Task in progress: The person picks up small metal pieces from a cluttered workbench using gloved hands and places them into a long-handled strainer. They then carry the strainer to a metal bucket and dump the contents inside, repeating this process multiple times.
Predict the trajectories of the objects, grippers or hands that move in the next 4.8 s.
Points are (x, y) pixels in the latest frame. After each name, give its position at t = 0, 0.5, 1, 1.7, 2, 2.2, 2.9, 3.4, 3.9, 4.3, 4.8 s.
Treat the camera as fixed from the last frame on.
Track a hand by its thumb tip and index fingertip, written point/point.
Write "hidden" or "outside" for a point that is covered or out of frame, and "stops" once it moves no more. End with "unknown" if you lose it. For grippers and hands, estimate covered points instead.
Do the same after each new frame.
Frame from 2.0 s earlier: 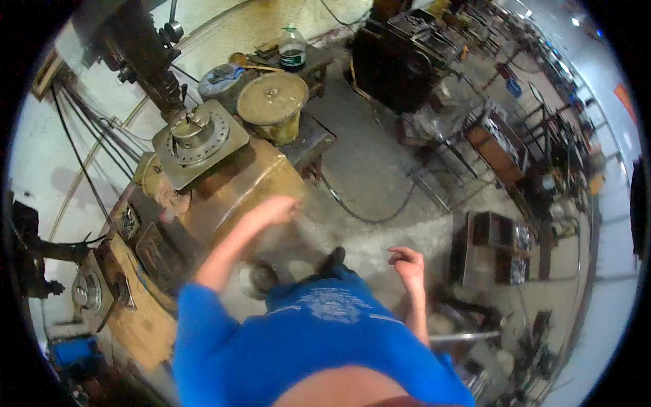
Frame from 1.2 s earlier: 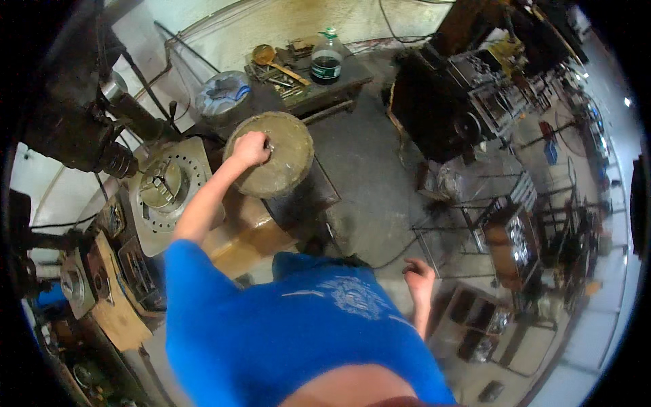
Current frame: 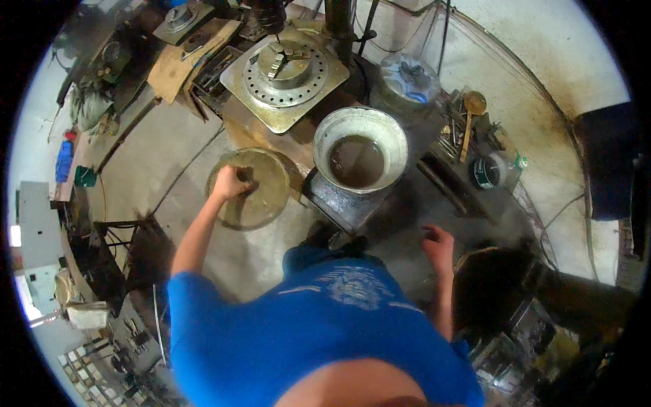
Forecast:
round metal lid: (250, 188) (278, 140) stops
left hand: (250, 184)/(244, 177) (272, 122)/(266, 114) (252, 167)/(250, 159) (282, 234)/(278, 220) (369, 232)/(374, 214) (430, 227)/(428, 208) (426, 205)/(413, 179) (447, 199)/(445, 177) (446, 201)/(444, 194) (428, 214)/(424, 209) (400, 217)/(395, 213)
right hand: (429, 241)/(425, 227) (424, 251)/(427, 237) (424, 121)/(419, 102) (481, 122)/(470, 105) (501, 181)/(488, 164) (493, 203)/(484, 184) (450, 207)/(438, 194) (453, 207)/(436, 203) (455, 186)/(439, 192) (445, 192)/(431, 192) (412, 208)/(410, 216)

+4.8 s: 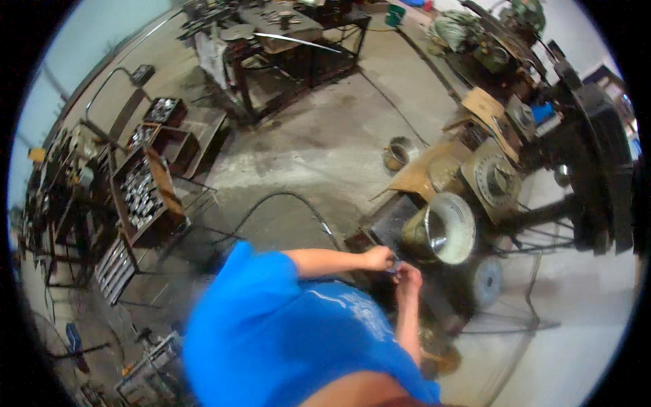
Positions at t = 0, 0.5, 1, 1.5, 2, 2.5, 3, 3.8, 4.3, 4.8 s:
left hand: (389, 265)/(390, 262) (389, 235)/(391, 239) (385, 213)/(398, 223) (395, 191)/(409, 193) (392, 197)/(403, 193) (398, 219)/(409, 211) (360, 256)/(369, 250) (382, 231)/(382, 230) (391, 241)/(394, 248) (387, 264)/(382, 267)
right hand: (405, 270)/(398, 268) (353, 266)/(352, 265) (364, 251)/(359, 249) (371, 249)/(369, 245) (372, 246)/(371, 239) (415, 238)/(412, 229) (355, 253)/(360, 247) (346, 261)/(350, 251) (352, 265)/(351, 261) (402, 335)/(398, 335)

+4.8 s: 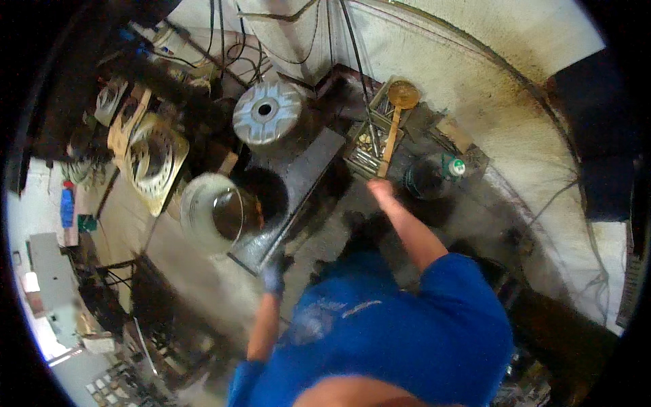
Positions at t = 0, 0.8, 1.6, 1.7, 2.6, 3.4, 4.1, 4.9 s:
long-handled woven strainer: (402, 97) (411, 54) outside outside outside outside outside outside
left hand: (279, 254)/(285, 254) (288, 257)/(291, 250) (309, 255)/(316, 254) (314, 262)/(322, 262) (385, 284)/(388, 284) (479, 329)/(481, 330) (502, 358)/(508, 371) (492, 357)/(493, 369)
right hand: (367, 184)/(368, 186) (384, 153)/(389, 136) (353, 399)/(371, 404) (344, 406)/outside (355, 390)/(356, 390) (349, 396)/(352, 396) (343, 402)/(348, 403) (382, 401)/(373, 392)

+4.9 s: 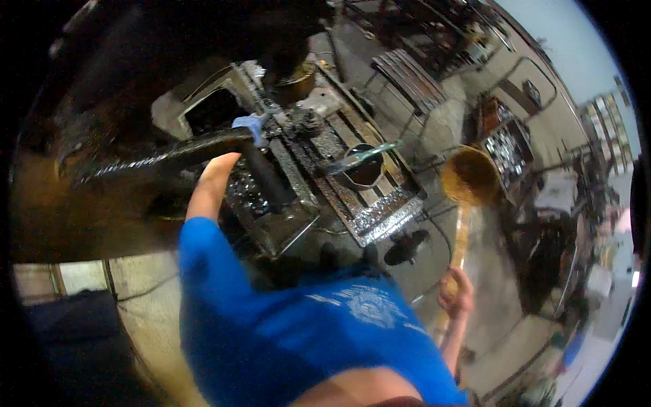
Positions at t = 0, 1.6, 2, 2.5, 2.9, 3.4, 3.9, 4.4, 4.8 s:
long-handled woven strainer: (469, 178) (393, 214) stops
left hand: (266, 139)/(268, 114) (268, 150)/(266, 137) (269, 140)/(276, 123) (267, 143)/(263, 136) (385, 227)/(393, 217) (344, 188)/(351, 170) (358, 180)/(353, 177) (294, 143)/(290, 131) (269, 128)/(260, 106)
right hand: (461, 284)/(453, 265) (463, 296)/(425, 288) (448, 312)/(416, 299) (452, 309)/(418, 295) (460, 303)/(423, 293) stops

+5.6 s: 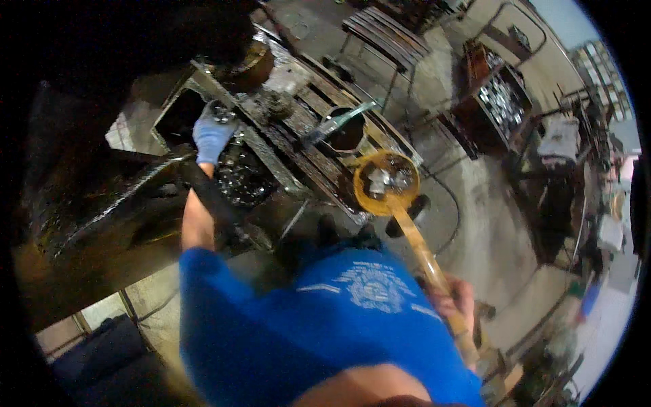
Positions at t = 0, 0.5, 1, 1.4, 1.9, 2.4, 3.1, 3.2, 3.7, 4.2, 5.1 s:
handful of small metal pieces: (221, 113) (396, 180) (383, 177) hidden hidden hidden hidden hidden hidden hidden hidden
handful of small metal pieces: hidden hidden hidden hidden (222, 128) (212, 126) (407, 182) (401, 175) (385, 179) hidden hidden
left hand: (242, 122)/(224, 105) (390, 195)/(401, 175) (218, 139)/(207, 115) (222, 140)/(218, 119) (223, 132)/(219, 120) (212, 134)/(207, 121) (403, 196)/(413, 185) (404, 195)/(414, 184) (315, 175)/(317, 158) (246, 136)/(240, 133) (235, 142)/(232, 139)
right hand: (463, 280)/(428, 271) (466, 275)/(428, 264) (467, 274)/(429, 262) (469, 276)/(428, 267) (459, 281)/(426, 268) (456, 280)/(425, 266) (462, 274)/(429, 261) (462, 274)/(429, 261) (474, 267)/(432, 259) (475, 269)/(435, 259) (468, 271)/(432, 262)

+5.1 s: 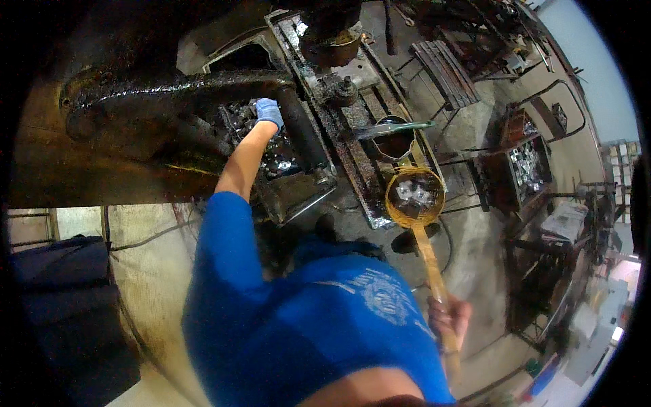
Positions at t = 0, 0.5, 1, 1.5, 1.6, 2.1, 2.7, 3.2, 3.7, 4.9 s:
handful of small metal pieces: (257, 105) (272, 94) (397, 196) (414, 195) (415, 196) hidden hidden hidden hidden hidden
handful of small metal pieces: hidden hidden hidden hidden hidden hidden (279, 96) (277, 98) hidden (356, 184)
left hand: (279, 110)/(276, 107) (278, 105)/(268, 88) (392, 215)/(402, 202) (378, 196)/(383, 193) (334, 145)/(337, 136) (295, 101)/(290, 81) (288, 102)/(286, 93) (284, 104)/(285, 93) (293, 104)/(286, 102) (363, 197)/(370, 176)
right hand: (464, 300)/(431, 285) (457, 300)/(428, 282) (457, 302)/(430, 282) (466, 300)/(430, 282) (467, 301)/(430, 283) (465, 303)/(430, 285) (451, 302)/(426, 284) (444, 308)/(422, 285) (445, 287)/(433, 283) (448, 305)/(421, 286)

